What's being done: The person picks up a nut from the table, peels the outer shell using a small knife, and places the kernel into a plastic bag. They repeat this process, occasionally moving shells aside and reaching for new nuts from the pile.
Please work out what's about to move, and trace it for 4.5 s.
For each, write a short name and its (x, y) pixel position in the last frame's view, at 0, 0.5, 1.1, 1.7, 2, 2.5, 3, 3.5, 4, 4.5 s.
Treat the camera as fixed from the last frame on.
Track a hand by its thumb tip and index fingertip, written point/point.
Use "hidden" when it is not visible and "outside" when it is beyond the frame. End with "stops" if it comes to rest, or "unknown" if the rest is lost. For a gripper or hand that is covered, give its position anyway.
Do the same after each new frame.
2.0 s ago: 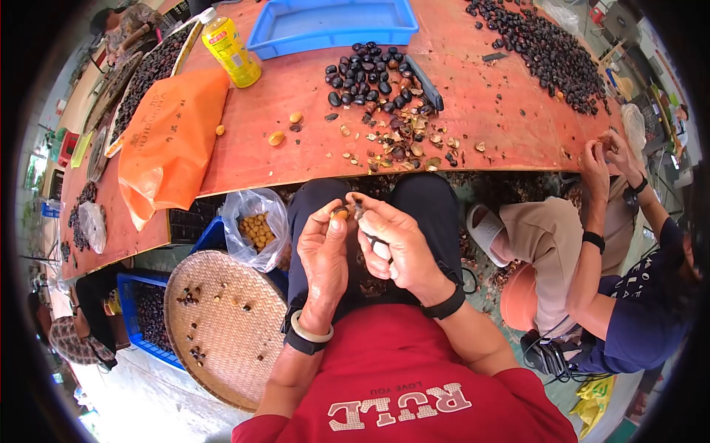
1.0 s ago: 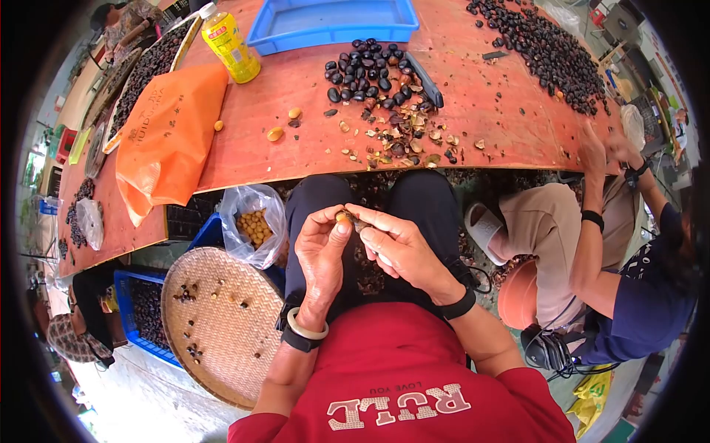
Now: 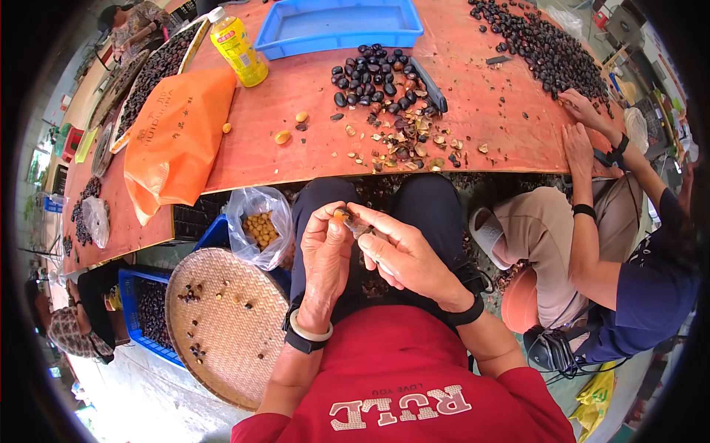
small knife with white wrapped handle: (369, 241) (375, 237) (359, 232) (368, 241) (370, 242) (370, 238) (385, 235) (372, 242) (384, 244) (382, 247)
partly shelled nut with yellow kernel: (341, 215) (348, 216) (342, 209) (342, 213) (346, 217) (349, 219) (347, 213) (343, 218) (356, 225) (356, 223)
left hand: (329, 222)/(338, 205) (349, 224)/(347, 209) (335, 216)/(341, 206) (330, 220)/(334, 205) (338, 226)/(340, 210) (344, 227)/(346, 212) (339, 221)/(342, 203) (330, 225)/(336, 211) (355, 231)/(352, 217) (356, 232)/(350, 217)
right hand: (367, 241)/(353, 210) (372, 231)/(356, 210) (359, 222)/(344, 204) (369, 239)/(357, 209) (371, 243)/(357, 213) (370, 235)/(356, 213) (382, 208)/(364, 194) (370, 234)/(357, 208) (381, 231)/(361, 214) (380, 240)/(363, 217)

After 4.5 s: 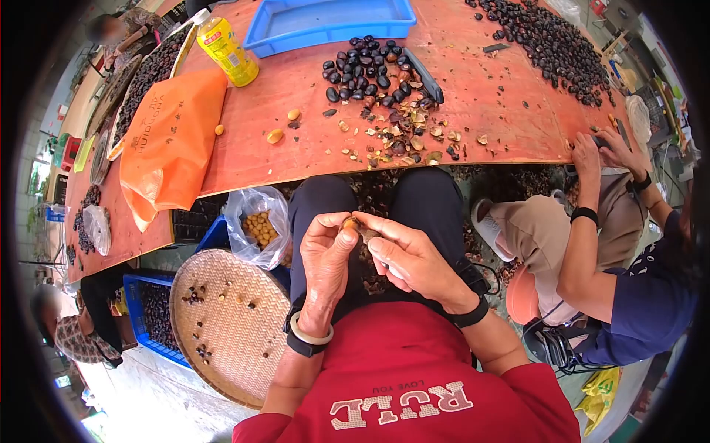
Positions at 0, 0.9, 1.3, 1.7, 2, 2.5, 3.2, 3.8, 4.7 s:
small knife with white wrapped handle: (377, 248) (387, 242) (380, 250) (360, 252) (362, 247) (369, 249) (366, 247) (362, 239) (369, 193)
partly shelled nut with yellow kernel: (351, 224) (359, 221) (322, 215) (333, 224) (339, 223) (340, 217) (338, 220) (336, 218) (311, 167)
left hand: (350, 233)/(344, 217) (359, 230)/(353, 216) (316, 223)/(325, 207) (326, 231)/(328, 212) (336, 231)/(337, 217) (342, 223)/(340, 211) (344, 227)/(340, 211) (335, 222)/(345, 216) (308, 167)/(311, 161)
right hand: (375, 241)/(357, 217) (378, 212)/(357, 208) (376, 224)/(359, 204) (357, 247)/(342, 217) (360, 240)/(347, 215) (363, 225)/(344, 212) (363, 234)/(344, 215) (361, 232)/(343, 210) (368, 169)/(354, 151)

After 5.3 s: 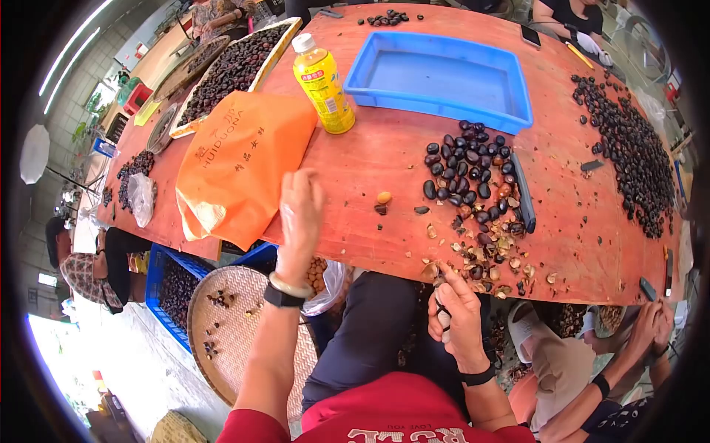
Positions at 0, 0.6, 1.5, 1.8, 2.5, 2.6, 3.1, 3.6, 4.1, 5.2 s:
small knife with white wrapped handle: (442, 303) (442, 309) (439, 339) (447, 339) (501, 270) (488, 262) (406, 283) (394, 293) (395, 293) (393, 298)
pile of dark nuts: (470, 172) (470, 172) (470, 172) (470, 172) (470, 172) (470, 172) (470, 172) (468, 169) (466, 168) (457, 195)
grey utility knife: (524, 194) (524, 194) (524, 194) (524, 194) (524, 194) (524, 194) (524, 194) (537, 181) (534, 174) (534, 174)
left hand: (313, 185)/(311, 172) (309, 177)/(309, 171) (314, 290)/(308, 282) (336, 297)/(332, 284) (481, 294)/(467, 247) (487, 285)/(484, 257) (402, 278)/(416, 280) (389, 294)/(408, 287) (387, 298)/(410, 288) (386, 305)/(408, 289)
right hand: (445, 287)/(438, 264) (445, 290)/(438, 269) (442, 325)/(431, 303) (452, 331)/(444, 305) (509, 266)/(509, 229) (490, 259)/(498, 221) (504, 214)/(515, 184) (489, 177)/(504, 152) (470, 150)/(482, 134) (411, 193)/(415, 171)

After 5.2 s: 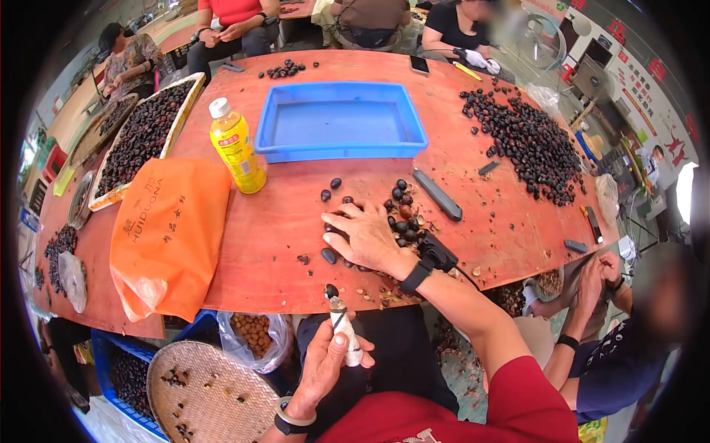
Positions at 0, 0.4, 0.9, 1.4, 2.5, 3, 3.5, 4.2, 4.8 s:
small knife with white wrapped handle: (344, 329) (344, 330) (344, 330) (344, 329) (345, 330) (347, 333) (406, 319) (376, 341) (384, 349)
dark unshelled nut: hidden hidden hidden hidden hidden hidden hidden (339, 274) (357, 332)
shallow blue plastic tray: (342, 120) (342, 120) (342, 120) (340, 120) (348, 150) stops
left hand: (341, 335)/(354, 318) (341, 336)/(352, 320) (342, 335)/(353, 317) (342, 336)/(354, 318) (343, 335)/(354, 319) (349, 337)/(353, 318) (384, 342)/(386, 318) (342, 277)/(344, 267) (358, 333)/(351, 323)
right hand: (331, 236)/(330, 215) (383, 199)/(389, 181) (367, 187)/(372, 172) (365, 152)/(363, 135) (381, 192)/(377, 190) (414, 295)/(408, 273) (401, 316)/(393, 304) (384, 347)/(367, 325) (393, 351)/(379, 330)

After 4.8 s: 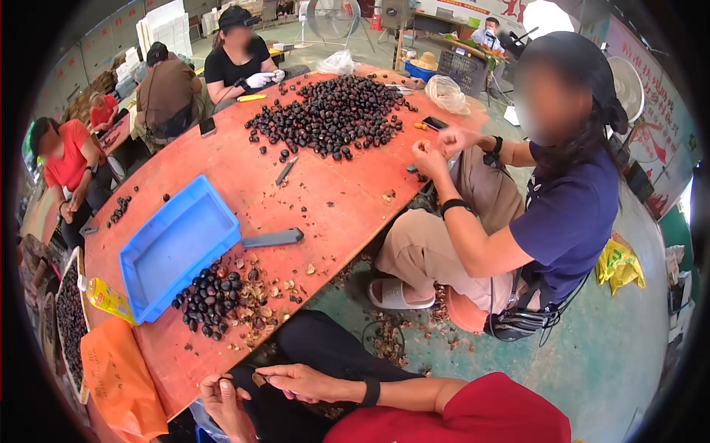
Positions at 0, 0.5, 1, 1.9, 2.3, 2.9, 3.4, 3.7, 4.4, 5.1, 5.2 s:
small knife with white wrapped handle: (270, 381) (287, 395) (276, 397) (260, 399) (262, 402) (259, 404) (254, 404) (254, 402) (264, 400) stops
dark unshelled nut: (225, 380) (237, 394) (231, 396) (241, 394) (239, 397) (241, 399) (237, 401) (238, 400) (243, 398) stops
left hand: (224, 380)/(218, 375) (240, 399)/(231, 382) (224, 405)/(223, 387) (237, 401)/(231, 386) (238, 404)/(232, 389) (243, 406)/(234, 390) (241, 403)/(231, 390) (241, 404)/(232, 389) (247, 401)/(236, 387) stops
right hand: (272, 379)/(259, 368) (274, 387)/(265, 385) (261, 388)/(248, 378) (260, 405)/(242, 389) (265, 409)/(248, 391) (261, 410)/(243, 388) (256, 408)/(238, 390) (256, 407)/(239, 391) (256, 400)/(243, 390) stops

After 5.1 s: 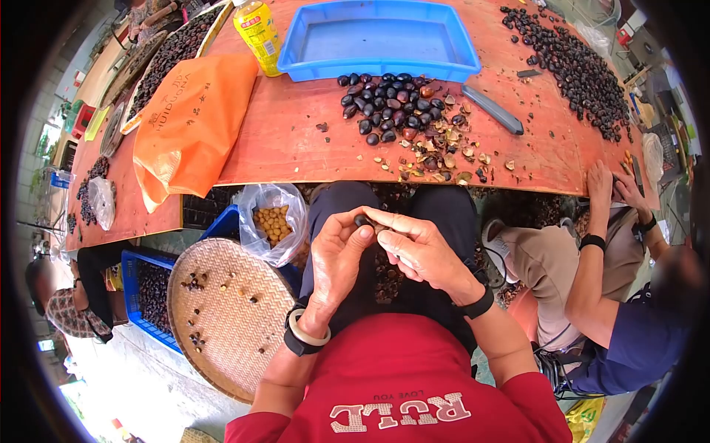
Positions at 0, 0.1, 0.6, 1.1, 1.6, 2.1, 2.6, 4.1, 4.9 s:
small knife with white wrapped handle: (387, 239) (386, 236) (380, 235) (441, 227) (384, 237) (385, 228) (389, 241) (406, 195) (389, 233)
dark unshelled nut: (363, 221) (361, 219) (357, 218) (354, 214) (363, 223) (374, 229) (369, 227) (381, 235) (372, 226)
left hand: (368, 229)/(365, 212) (368, 225)/(363, 209) (362, 227)/(363, 211) (347, 220)/(364, 205) (351, 224)/(368, 213) (377, 237)/(378, 222) (365, 233)/(373, 218) (381, 242)/(380, 231) (369, 235)/(370, 223)
right hand: (384, 236)/(366, 216) (383, 233)/(367, 210) (379, 236)/(361, 212) (436, 197)/(425, 163) (389, 249)/(378, 210) (394, 239)/(379, 208) (397, 250)/(382, 215) (403, 192)/(393, 175) (392, 237)/(380, 212)

